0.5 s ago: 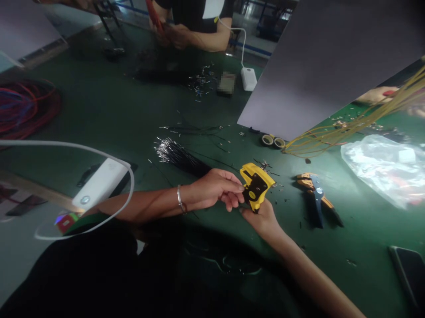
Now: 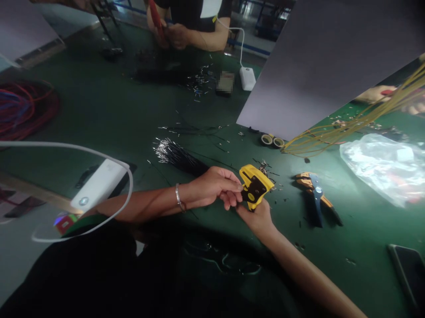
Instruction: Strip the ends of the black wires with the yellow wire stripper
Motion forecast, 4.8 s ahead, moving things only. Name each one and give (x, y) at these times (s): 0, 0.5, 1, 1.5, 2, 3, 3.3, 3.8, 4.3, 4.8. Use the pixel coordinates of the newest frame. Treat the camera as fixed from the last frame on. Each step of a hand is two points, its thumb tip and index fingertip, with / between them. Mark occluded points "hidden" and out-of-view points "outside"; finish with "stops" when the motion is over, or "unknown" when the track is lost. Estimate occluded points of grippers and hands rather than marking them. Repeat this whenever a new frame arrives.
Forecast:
yellow and black wire stripper: (254, 189) (254, 187) (253, 186) (255, 185) (255, 183) (261, 177) (306, 190) (273, 202) (262, 197) (272, 190)
thin black wire: (242, 186) (242, 185) (242, 183) (244, 182) (245, 181) (240, 173) (239, 169) (241, 173) (240, 179) (239, 184)
left hand: (246, 189)/(242, 188) (246, 187)/(243, 186) (245, 185)/(243, 184) (246, 183)/(244, 184) (246, 182)/(245, 182) (238, 177)/(239, 174) (236, 169)/(237, 168) (238, 174)/(240, 174) (237, 180)/(239, 181) (237, 183)/(237, 187)
right hand: (238, 203)/(235, 200) (235, 198)/(233, 196) (235, 194)/(235, 197) (235, 192)/(235, 197) (236, 190)/(235, 195) (240, 187)/(239, 182) (273, 201)/(272, 186) (261, 214)/(256, 208) (254, 213)/(246, 201) (260, 209)/(254, 192)

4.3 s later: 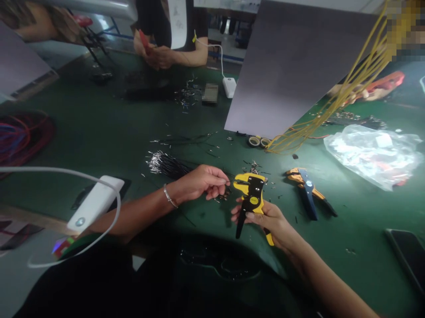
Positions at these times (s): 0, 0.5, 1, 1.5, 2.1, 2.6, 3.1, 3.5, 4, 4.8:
yellow and black wire stripper: (253, 198) (261, 190) (243, 192) (242, 193) (247, 192) (253, 192) (254, 197) stops
thin black wire: (230, 183) (230, 187) (233, 203) (232, 204) (234, 201) (236, 203) stops
left hand: (228, 184)/(230, 185) (228, 187)/(229, 190) (233, 202)/(230, 206) (234, 205)/(229, 208) (234, 205)/(232, 207) (232, 204)/(232, 209) (235, 209)/(234, 211) stops
right hand: (247, 214)/(239, 203) (250, 209)/(245, 193) (236, 204)/(237, 202) (238, 205)/(238, 207) (241, 203)/(240, 204) (241, 204)/(239, 203) (239, 207)/(240, 206) stops

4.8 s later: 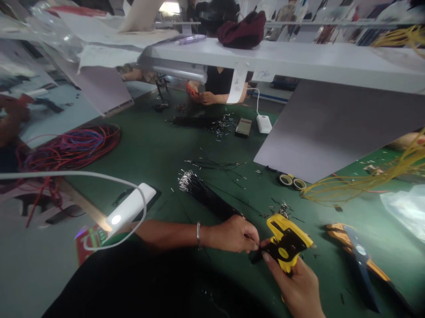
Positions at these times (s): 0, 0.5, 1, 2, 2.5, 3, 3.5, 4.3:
yellow and black wire stripper: (286, 246) (282, 251) (281, 253) (282, 248) (281, 246) (282, 245) (280, 243) (277, 244)
thin black wire: (259, 246) (256, 237) (255, 225) (254, 216) (253, 215) (255, 217) (255, 215) (254, 220)
left hand: (257, 250)/(256, 251) (253, 239)/(254, 241) (254, 226)/(252, 227) (255, 217)/(252, 218) (253, 216)/(251, 217) (255, 215)/(252, 217) (255, 214)/(252, 215) (253, 220)/(253, 221)
right hand: (264, 252)/(264, 246) (265, 260)/(262, 252) (262, 259)/(256, 249) (267, 259)/(259, 250) stops

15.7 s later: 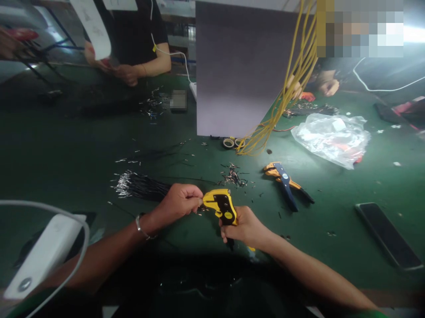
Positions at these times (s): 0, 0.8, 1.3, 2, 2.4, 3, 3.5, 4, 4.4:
yellow and black wire stripper: (225, 210) (229, 213) (229, 211) (238, 209) (236, 208) (228, 212) stops
right hand: (226, 233)/(222, 230) (226, 234)/(221, 231) (224, 235)/(223, 234) (228, 231)/(227, 228) (223, 227)/(224, 224) (217, 235)/(218, 231) (221, 236)/(220, 233) stops

